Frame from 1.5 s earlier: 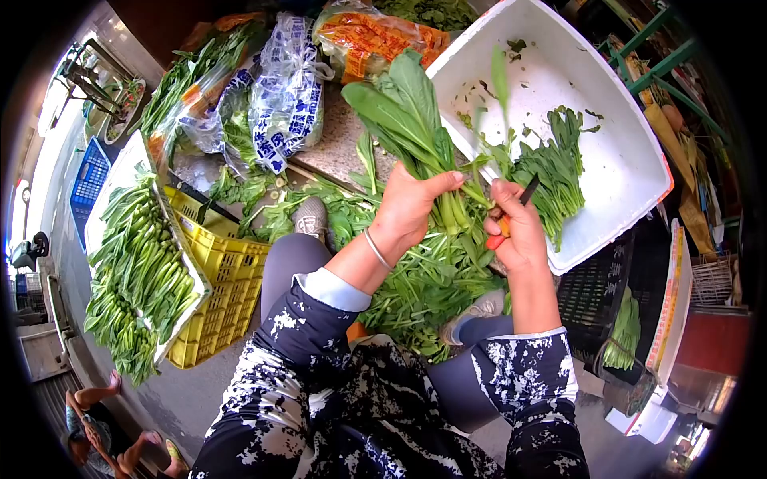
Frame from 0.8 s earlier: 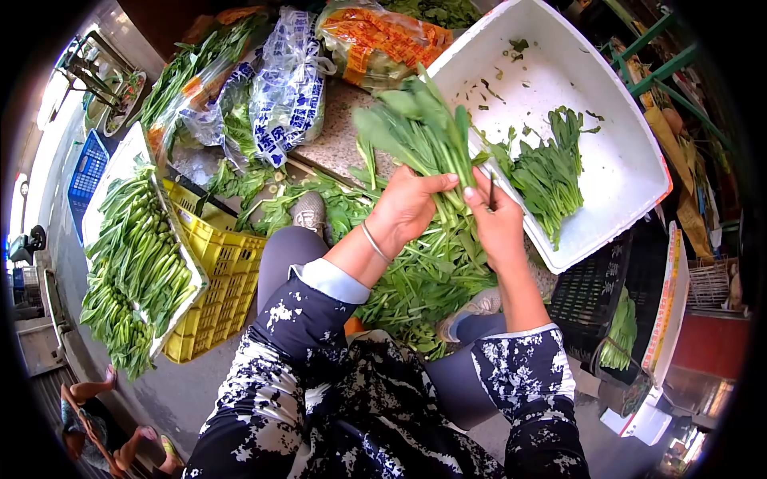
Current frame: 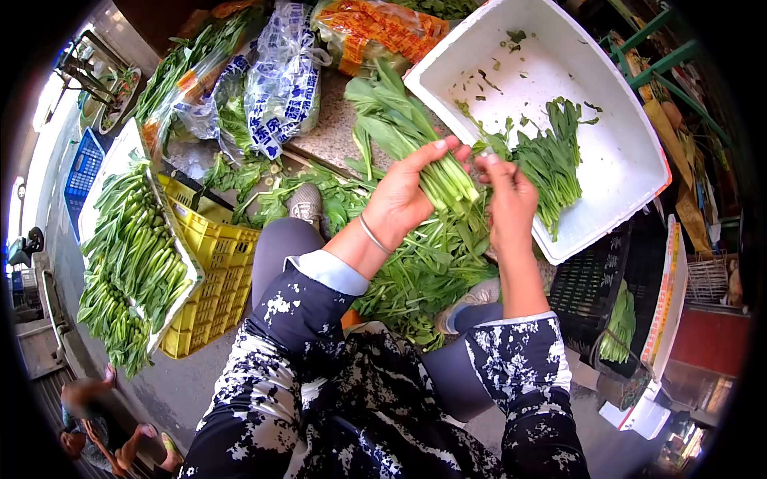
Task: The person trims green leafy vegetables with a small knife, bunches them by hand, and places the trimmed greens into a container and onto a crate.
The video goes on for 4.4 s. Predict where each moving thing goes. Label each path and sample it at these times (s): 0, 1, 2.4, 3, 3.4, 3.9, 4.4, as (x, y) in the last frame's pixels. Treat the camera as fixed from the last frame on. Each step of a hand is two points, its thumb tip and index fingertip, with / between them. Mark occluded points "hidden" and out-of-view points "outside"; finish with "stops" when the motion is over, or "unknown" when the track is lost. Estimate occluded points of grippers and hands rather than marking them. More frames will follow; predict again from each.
small knife with orange-red handle: hidden (480, 170) (493, 187) (493, 219) (476, 221) (477, 227) hidden
bunch of broad leafy greens: (413, 141) (385, 145) (343, 157) (115, 152) (137, 162) (128, 180) hidden
left hand: (443, 144)/(445, 135) (428, 148)/(446, 157) (368, 166)/(371, 150) (123, 149)/(131, 146) (137, 165)/(145, 152) (122, 175)/(125, 176) (113, 158)/(113, 146)
right hand: (491, 160)/(483, 155) (463, 147)/(460, 153) (478, 160)/(468, 162) (478, 211)/(480, 221) (461, 218)/(465, 227) (463, 225)/(467, 234) (466, 248)/(471, 250)

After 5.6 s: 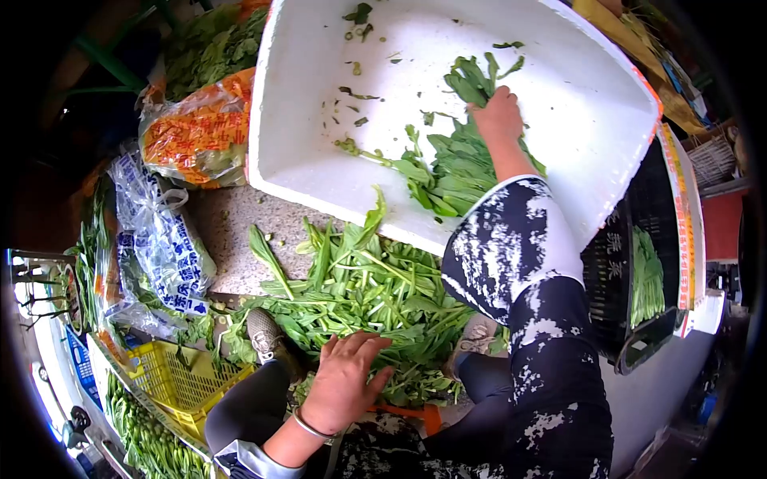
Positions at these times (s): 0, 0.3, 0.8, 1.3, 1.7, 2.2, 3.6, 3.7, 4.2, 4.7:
small knife with orange-red handle: hidden hidden hidden hidden (384, 438) hidden hidden hidden hidden (580, 325)
bunch of thick-stemmed leafy greens: (477, 84) (532, 79) (424, 452) (291, 402) (344, 410) (312, 341) (318, 370) (320, 373) (311, 389) (297, 411)
left hand: (389, 371)/(386, 343) (396, 380)/(394, 356) (325, 376)/(417, 386) (311, 431)/(299, 385) (370, 430)/(357, 399) (248, 316)/(259, 319) (302, 320)/(307, 311) (302, 325)/(308, 317) (288, 347)/(292, 337) (287, 390)/(291, 358)
right hand: (476, 105)/(501, 96) (521, 88)/(535, 91) (419, 432)/(403, 435) (416, 371)/(418, 337) (384, 460)/(373, 405) (447, 376)/(438, 335) (518, 176)/(537, 169) (519, 176)/(538, 169) (564, 160)/(571, 168) (536, 285)/(542, 264)

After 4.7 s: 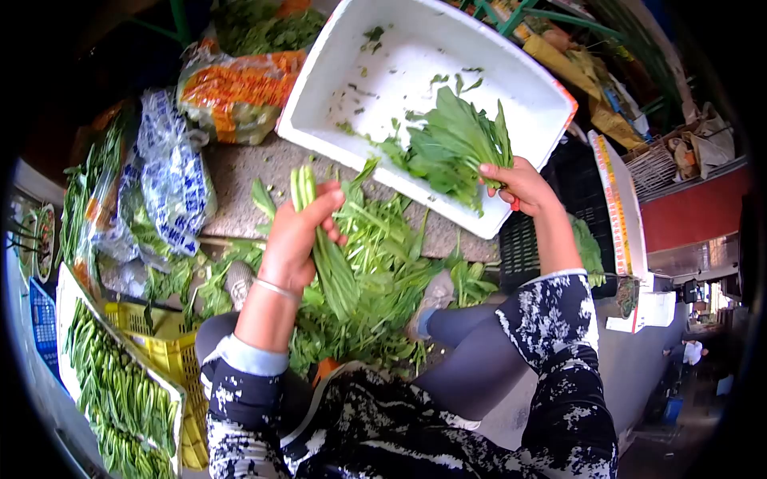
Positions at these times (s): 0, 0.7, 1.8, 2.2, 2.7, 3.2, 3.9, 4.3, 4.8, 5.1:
small knife with orange-red handle: (515, 204) hidden (432, 235) (428, 233) (408, 265) (418, 248) (447, 226) (439, 205) (415, 230) (414, 232)
bunch of thick-stemmed leafy greens: (326, 245) (360, 325) (373, 286) (372, 285) (364, 275) (364, 275) (363, 279) (365, 282) stops
left hand: (341, 197)/(338, 191) (372, 263)/(386, 290) (373, 261)/(390, 254) (384, 263)/(388, 242) (375, 248)/(374, 235) (369, 247)/(371, 240) (379, 257)/(379, 240) (381, 273)/(384, 251) (373, 246)/(383, 246) (371, 250)/(380, 252)
right hand: (481, 169)/(485, 171) (404, 327)/(388, 300) (400, 251)/(400, 231) (395, 251)/(397, 228) (380, 268)/(393, 265) (396, 261)/(400, 261) (419, 221)/(431, 213) (433, 221)/(438, 213) (386, 242)/(386, 240) (385, 245)/(387, 244)

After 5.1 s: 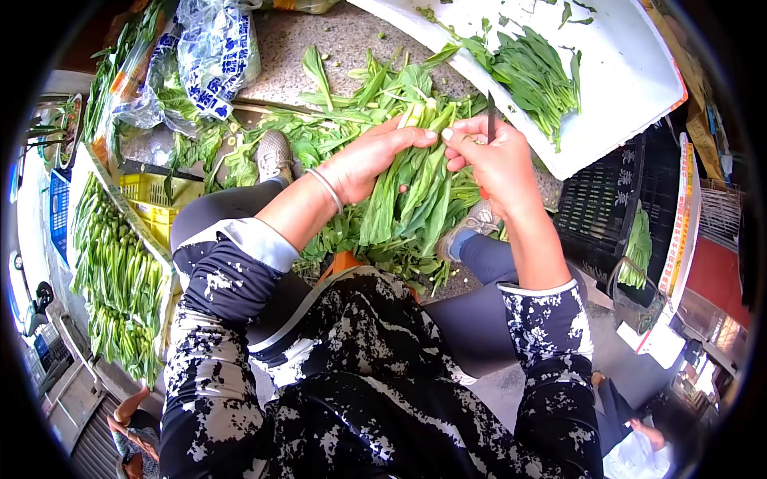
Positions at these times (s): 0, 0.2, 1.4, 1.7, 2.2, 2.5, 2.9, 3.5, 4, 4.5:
small knife with orange-red handle: (491, 129) (493, 137) (482, 134) (519, 149) (501, 143) (459, 137) (453, 133) (469, 156) (479, 171) (490, 140)
bunch of thick-stemmed leafy greens: (411, 177) (409, 175) (421, 113) (422, 119) (427, 135) (414, 119) (417, 119) (422, 137) (417, 171) (420, 169)
left hand: (432, 133)/(441, 141) (430, 133)/(445, 139) (438, 145)/(430, 97) (437, 150)/(431, 100) (438, 174)/(436, 123) (421, 135)/(418, 96) (415, 135)/(416, 95) (450, 159)/(444, 118) (427, 139)/(431, 139) (434, 134)/(430, 133)
right hand: (451, 132)/(454, 133) (464, 131)/(460, 138) (476, 146)/(483, 97) (502, 132)/(498, 97) (488, 138)/(483, 109) (446, 154)/(452, 104) (445, 149)/(446, 104) (462, 119)/(467, 107) (464, 125)/(453, 124) (466, 123)/(458, 121)

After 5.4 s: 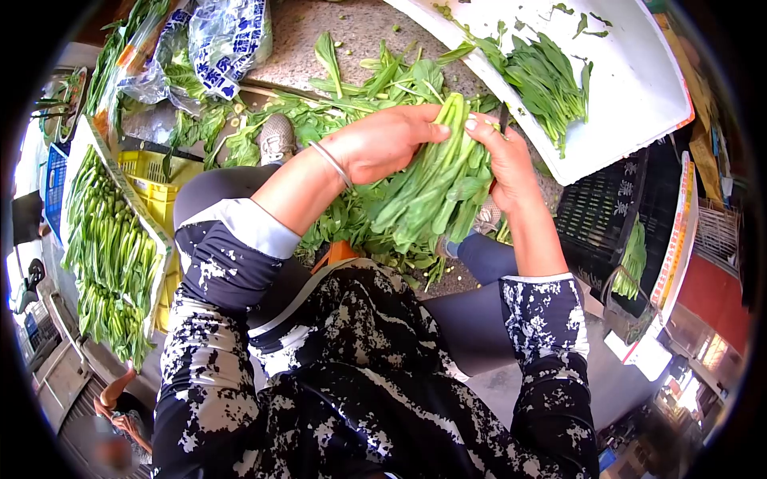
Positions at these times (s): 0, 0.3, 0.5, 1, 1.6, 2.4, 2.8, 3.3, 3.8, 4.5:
small knife with orange-red handle: (502, 126) (512, 123) (508, 120) hidden hidden (434, 120) (409, 159) hidden hidden hidden
bunch of thick-stemmed leafy greens: (439, 174) (435, 168) (432, 170) (427, 184) (489, 124) hidden (49, 306) (77, 265) hidden hidden
left hand: (452, 124)/(468, 124) (444, 125)/(458, 121) (448, 130)/(460, 127) (455, 145)/(457, 145) (473, 195)/(465, 103) unknown
right hand: (468, 122)/(462, 119) (481, 120)/(471, 110) (481, 116)/(470, 108) (475, 128)/(476, 115) (487, 95)/(496, 91) (389, 115)/(398, 107) (379, 165)/(387, 162) (371, 187)/(386, 177) (362, 195)/(373, 189) (443, 227)/(447, 215)

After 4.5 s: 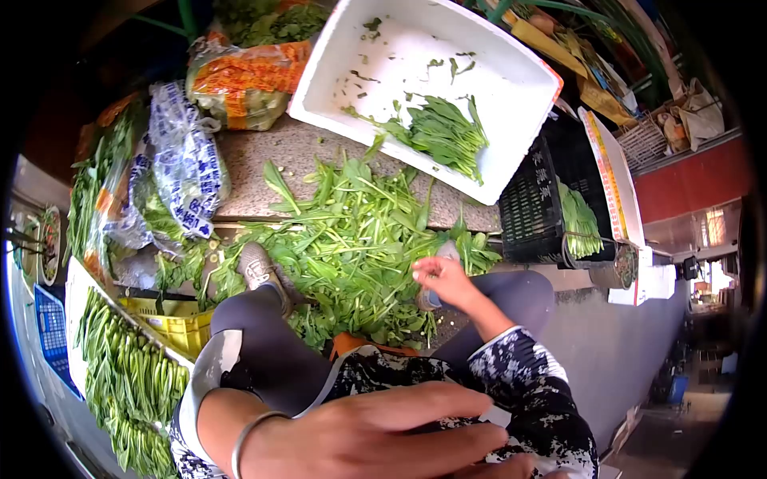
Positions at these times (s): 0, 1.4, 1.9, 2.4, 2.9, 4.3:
small knife with orange-red handle: hidden (441, 193) (429, 204) (411, 189) (408, 189) hidden
single green vegetable stalk: hidden (428, 182) (400, 195) (392, 190) (398, 195) (391, 184)
left hand: outside (428, 197)/(438, 160) (396, 191)/(389, 182) (391, 194)/(385, 190) (396, 204)/(394, 203) (397, 188)/(388, 182)
right hand: (415, 277)/(415, 268) (419, 176)/(413, 176) (410, 182)/(400, 189) (411, 189)/(400, 174) (414, 198)/(402, 182) (469, 146)/(476, 143)

